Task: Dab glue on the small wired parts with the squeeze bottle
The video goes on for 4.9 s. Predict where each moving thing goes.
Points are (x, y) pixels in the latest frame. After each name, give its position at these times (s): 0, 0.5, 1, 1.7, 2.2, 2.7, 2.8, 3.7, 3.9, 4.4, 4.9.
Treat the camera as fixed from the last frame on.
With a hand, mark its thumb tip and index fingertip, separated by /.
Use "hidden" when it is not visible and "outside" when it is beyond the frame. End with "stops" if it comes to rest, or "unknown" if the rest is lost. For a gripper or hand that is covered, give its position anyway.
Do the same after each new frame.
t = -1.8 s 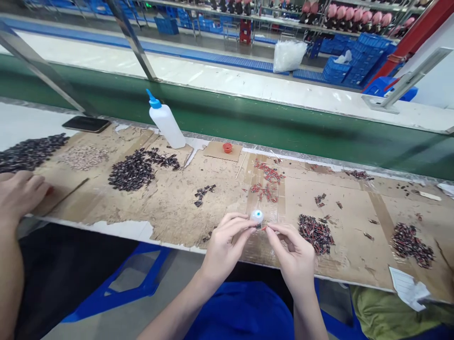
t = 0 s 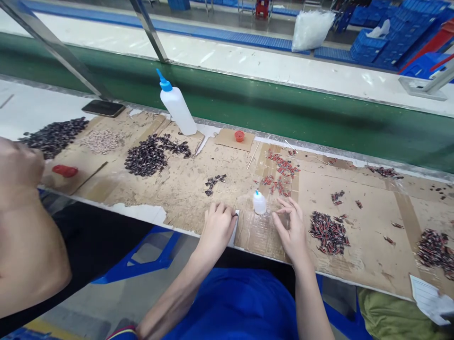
small squeeze bottle with blue tip: (260, 203) (240, 196) (307, 223) (301, 229) (301, 230) (313, 229) (306, 221) (289, 207) stops
small black plastic part: hidden hidden (270, 225) (271, 225) (272, 225) (271, 225) (271, 226) (277, 226) (276, 226) (276, 228) (278, 233)
left hand: (234, 215)/(234, 219) (228, 209)/(232, 210) (266, 224)/(270, 225) (267, 225)/(270, 224) (267, 224)/(270, 224) (267, 226)/(270, 223) (268, 227)/(271, 220) (274, 222)/(277, 226) (274, 225)/(278, 228) (272, 227)/(276, 228) (278, 232)/(280, 234)
right hand: (271, 216)/(273, 212) (237, 204)/(241, 195) (310, 219)/(303, 220) (294, 224)/(291, 228) (296, 224)/(293, 228) (304, 226)/(309, 224) (296, 223)/(311, 224) (280, 229)/(278, 226) (279, 229)/(276, 226) (282, 231)/(278, 229) (282, 234)/(278, 229)

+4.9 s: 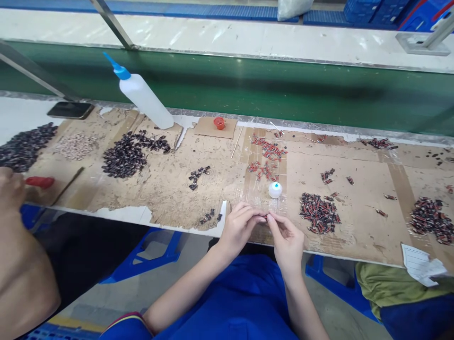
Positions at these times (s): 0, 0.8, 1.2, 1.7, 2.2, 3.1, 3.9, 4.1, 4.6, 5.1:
small squeeze bottle with blue tip: (275, 190) (275, 190) (275, 190) (275, 189) (297, 206) (286, 210) (294, 211) (290, 198) (272, 199) (271, 198)
small black plastic part: (265, 217) (268, 219) (277, 217) hidden hidden hidden hidden hidden hidden hidden
small red wired part: (267, 216) (270, 218) (279, 216) hidden hidden hidden hidden hidden hidden hidden
left hand: (264, 216)/(267, 218) (264, 221)/(269, 221) (267, 223)/(269, 213) (214, 215)/(221, 218) (255, 208)/(260, 210) (254, 207)/(257, 207) (253, 207)/(256, 208) (255, 208)/(257, 206) (250, 171)/(252, 174) (256, 209)/(259, 203)
right hand: (268, 218)/(265, 214) (271, 224)/(268, 218) (281, 220)/(278, 215) (266, 195)/(281, 181) (296, 208)/(297, 202) (282, 204)/(281, 209) (294, 205)/(292, 208) (284, 204)/(298, 203) (266, 206)/(287, 196) (261, 219)/(261, 214)

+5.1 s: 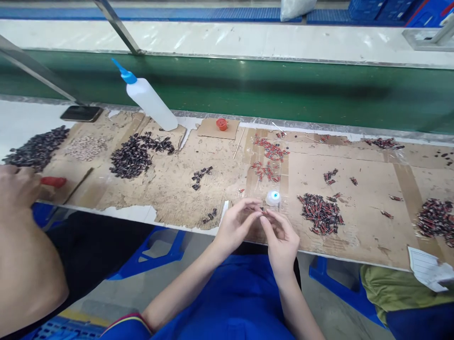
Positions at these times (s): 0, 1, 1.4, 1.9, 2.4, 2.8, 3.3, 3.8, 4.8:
small squeeze bottle with blue tip: (273, 198) (273, 198) (273, 198) (273, 198) (273, 198) (273, 198) (291, 203) (305, 213) (288, 218)
small black plastic part: (260, 210) (262, 215) (262, 219) (264, 223) (273, 219) hidden hidden hidden hidden
small red wired part: (262, 211) (265, 215) (264, 218) (266, 222) (276, 218) hidden hidden hidden hidden
left hand: (258, 210)/(260, 203) (259, 215)/(264, 215) (259, 218)/(265, 220) (262, 225)/(265, 224) (266, 223)/(263, 207) (211, 207)/(213, 205) (215, 211)/(220, 212) (257, 217)/(258, 219) (256, 214)/(258, 211)
right hand: (262, 219)/(263, 214) (266, 217)/(265, 216) (265, 221)/(262, 219) (267, 227)/(264, 223) (279, 221)/(276, 218) (277, 207)/(293, 190) (279, 205)/(293, 203) (300, 212)/(300, 207) (282, 211)/(283, 215)

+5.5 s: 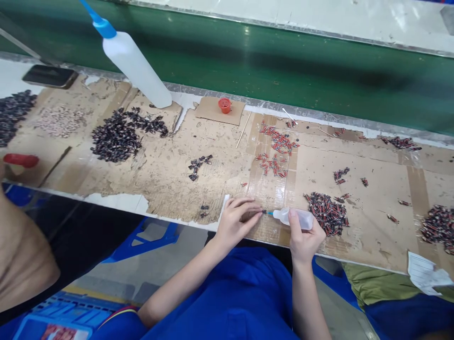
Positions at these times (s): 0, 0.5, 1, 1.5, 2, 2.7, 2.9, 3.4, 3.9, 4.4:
small squeeze bottle with blue tip: (294, 218) (298, 199) (282, 191) (282, 191) (282, 191) (282, 191) (282, 191) (282, 191) (282, 189) (313, 212)
small black plastic part: (264, 212) (264, 213) (264, 213) (264, 213) (268, 215) (271, 222) (271, 222) hidden hidden hidden
small red wired part: (244, 184) (244, 184) (249, 188) (280, 218) (275, 216) (274, 220) (273, 220) (291, 215) hidden hidden
left hand: (259, 212)/(261, 211) (254, 205)/(256, 201) (244, 190)/(252, 189) (261, 212)/(265, 210) (263, 216)/(269, 214) (269, 225)/(273, 223) (267, 224)/(272, 224) (250, 214)/(252, 203) (199, 201)/(214, 200) (260, 205)/(266, 206)
right hand: (289, 211)/(288, 216) (285, 204)/(306, 204) (278, 211)/(304, 205) (284, 218)/(280, 217) (276, 221)/(273, 215) (274, 226)/(271, 221) (273, 227)/(270, 222) (292, 221)/(290, 215) (273, 192)/(283, 182) (310, 212)/(312, 201)

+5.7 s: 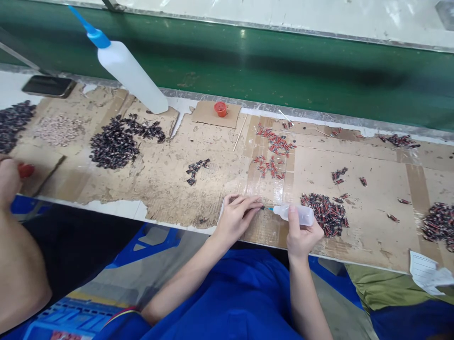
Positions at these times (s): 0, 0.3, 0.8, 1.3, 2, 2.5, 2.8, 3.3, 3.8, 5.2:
small squeeze bottle with blue tip: (295, 214) (290, 213) (303, 204) (290, 197) stops
small black plastic part: (262, 208) (262, 207) (262, 207) (263, 208) (262, 208) (262, 207) (266, 217) (266, 225) (269, 225) hidden
small red wired part: hidden hidden hidden hidden (267, 213) (275, 211) (270, 217) (268, 222) (271, 224) hidden
left hand: (257, 207)/(261, 199) (257, 207)/(261, 199) (258, 208)/(263, 201) (262, 174)/(265, 175) (262, 214)/(270, 205) (259, 206)/(265, 207) (264, 217)/(269, 217) (266, 224)/(269, 225) (266, 229)/(272, 226) (197, 219)/(211, 216)
right hand: (288, 208)/(286, 213) (284, 207)/(282, 214) (293, 206)/(308, 204) (282, 203)/(305, 199) (266, 221)/(264, 216) (273, 216)/(272, 212) (270, 220)/(268, 217) (268, 223)/(268, 219) (273, 227)/(271, 225) (279, 199)/(294, 189)

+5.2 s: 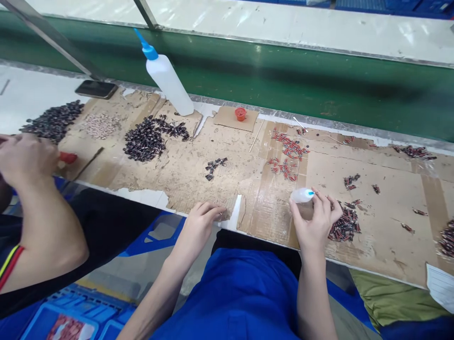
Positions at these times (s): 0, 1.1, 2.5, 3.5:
small squeeze bottle with blue tip: (302, 195) (312, 219) (296, 216) (297, 216)
left hand: (213, 213)/(225, 212) (264, 211)/(267, 210) (264, 208)/(267, 203) (263, 208)/(266, 206)
right hand: (291, 200)/(306, 192) (304, 216)/(304, 214) (290, 211)/(288, 215) (293, 210)/(289, 216)

